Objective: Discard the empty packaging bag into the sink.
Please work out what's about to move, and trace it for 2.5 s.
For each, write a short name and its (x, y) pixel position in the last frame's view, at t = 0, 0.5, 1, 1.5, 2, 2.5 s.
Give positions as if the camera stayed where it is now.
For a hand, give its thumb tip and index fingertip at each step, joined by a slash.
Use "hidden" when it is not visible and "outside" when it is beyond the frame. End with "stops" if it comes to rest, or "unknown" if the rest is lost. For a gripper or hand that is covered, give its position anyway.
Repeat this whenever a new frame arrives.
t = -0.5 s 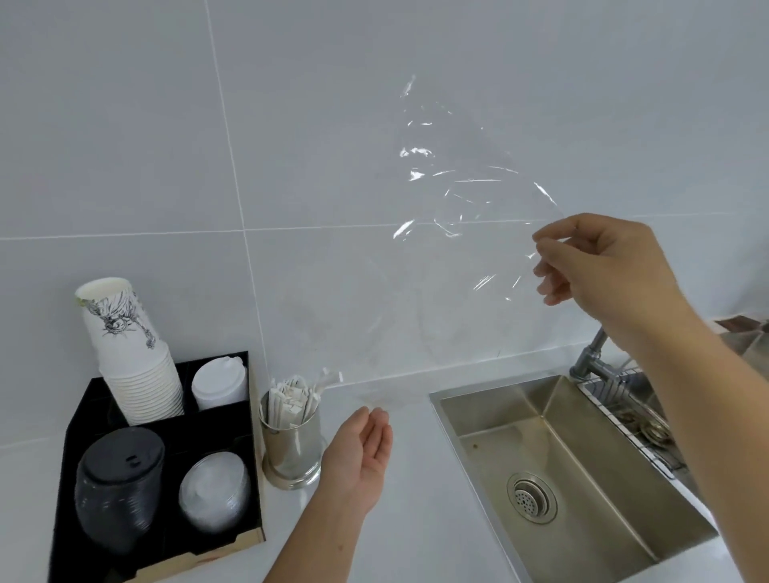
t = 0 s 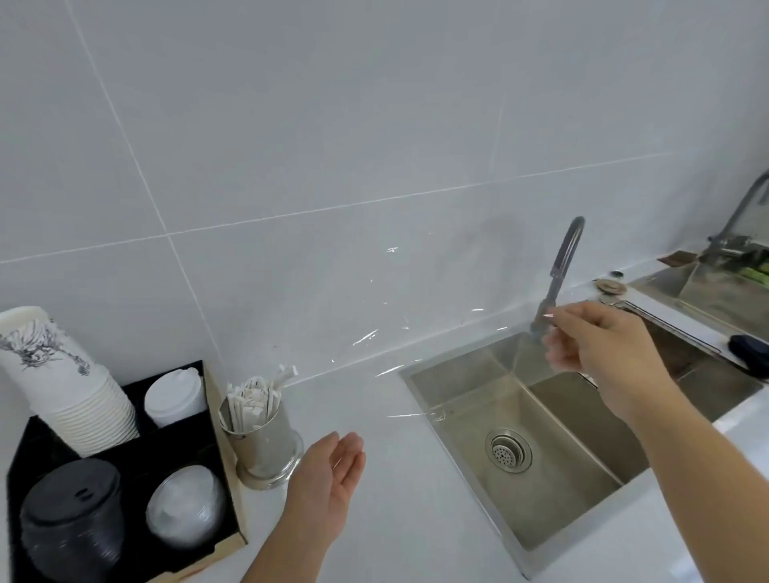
clear plastic packaging bag: (435, 331) (420, 464) (387, 566) outside outside outside
left hand: (342, 440)/(347, 440) (294, 538)/(296, 543) outside outside outside outside
right hand: (551, 312)/(544, 322) (524, 447)/(520, 461) (496, 555)/(494, 568) outside outside outside

